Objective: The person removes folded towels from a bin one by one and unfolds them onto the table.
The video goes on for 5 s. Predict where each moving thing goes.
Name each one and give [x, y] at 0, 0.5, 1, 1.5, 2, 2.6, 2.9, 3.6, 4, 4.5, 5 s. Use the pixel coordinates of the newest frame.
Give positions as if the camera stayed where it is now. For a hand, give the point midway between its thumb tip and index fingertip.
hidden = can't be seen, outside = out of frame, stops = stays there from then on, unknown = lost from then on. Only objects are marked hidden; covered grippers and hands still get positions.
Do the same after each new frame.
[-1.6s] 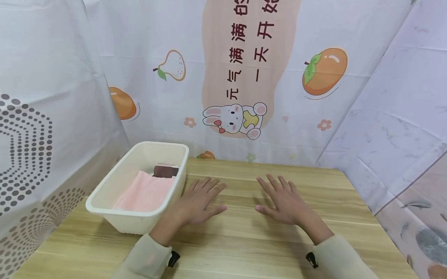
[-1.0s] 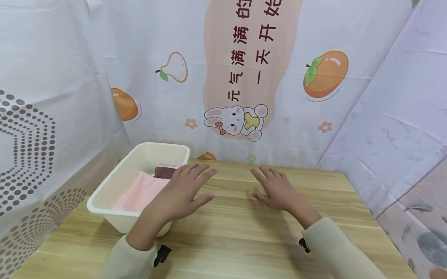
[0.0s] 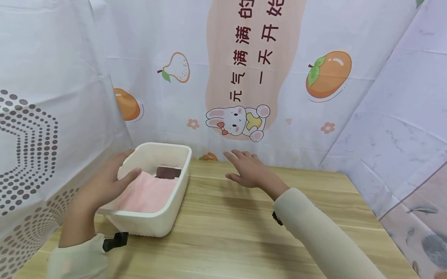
left hand: [135, 162] [102, 167] [98, 175] [102, 181] [102, 182] [104, 184] [105, 184] [104, 184] [104, 185] [104, 184] [100, 182]
right hand: [222, 165] [207, 162] [178, 159] [157, 158] [149, 164] [155, 175] [158, 177] [158, 181] stops

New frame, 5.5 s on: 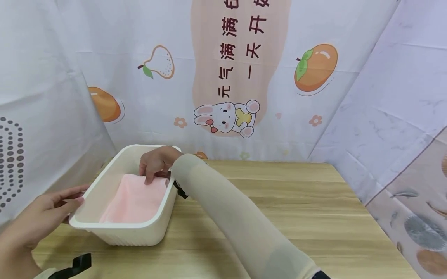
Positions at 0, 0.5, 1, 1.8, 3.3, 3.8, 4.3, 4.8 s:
pink towel: [135, 199] [134, 196] [135, 176] [188, 144] [252, 206] stops
left hand: [80, 195] [79, 193] [79, 193] [80, 194] [79, 192] [81, 194] [95, 179] [159, 166]
right hand: [140, 186] [132, 181] [133, 160] [189, 123] [256, 184] [256, 189] stops

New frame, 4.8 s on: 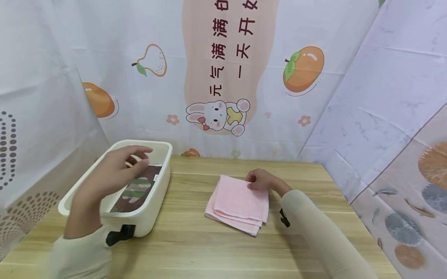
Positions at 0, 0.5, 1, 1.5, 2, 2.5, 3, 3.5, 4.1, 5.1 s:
pink towel: [239, 203] [239, 203] [239, 207] [239, 204] [239, 206] [236, 207] [236, 207] [232, 212] stops
left hand: [147, 158] [216, 167] [236, 186] [223, 195] [215, 196] [215, 191] [211, 195] [211, 192] [206, 194] [206, 198]
right hand: [246, 187] [247, 186] [249, 188] [252, 189] [256, 195] [257, 207] [250, 199] [249, 209] [227, 192] [234, 189]

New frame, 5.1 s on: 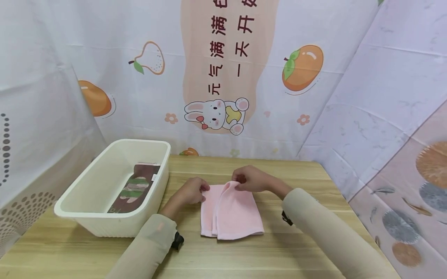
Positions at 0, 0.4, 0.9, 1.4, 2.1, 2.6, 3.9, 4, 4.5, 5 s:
pink towel: [231, 212] [233, 209] [237, 208] [236, 209] [235, 209] [241, 209] [250, 210] [250, 210] [247, 219] [244, 225]
left hand: [205, 197] [204, 197] [204, 196] [205, 196] [207, 198] [207, 199] [218, 234] [216, 237] [204, 241] [193, 243]
right hand: [233, 188] [264, 187] [283, 192] [265, 182] [244, 197] [277, 203] [292, 228] [291, 230] [293, 240] [293, 246]

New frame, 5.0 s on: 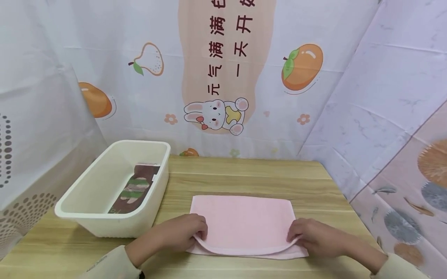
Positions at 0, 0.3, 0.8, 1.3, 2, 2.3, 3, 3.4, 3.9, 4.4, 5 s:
pink towel: [244, 226] [245, 226] [245, 224] [244, 209] [244, 203] [243, 203] [242, 201] [241, 199] [241, 201] stops
left hand: [192, 243] [196, 239] [199, 201] [199, 169] [202, 152] [199, 155] [198, 153] [198, 153] [198, 154] [198, 154] [205, 142]
right hand: [293, 246] [295, 236] [293, 207] [287, 173] [279, 156] [276, 157] [273, 157] [271, 157] [271, 159] [273, 158] [271, 153]

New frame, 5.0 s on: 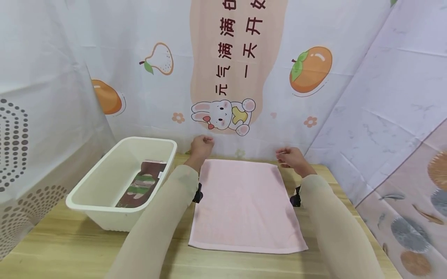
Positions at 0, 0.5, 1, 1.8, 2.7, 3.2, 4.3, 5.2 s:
left hand: [211, 141] [215, 124] [205, 112] [162, 120] [144, 153] [139, 164] [143, 171] [146, 159]
right hand: [276, 154] [264, 149] [244, 146] [202, 157] [165, 178] [156, 185] stops

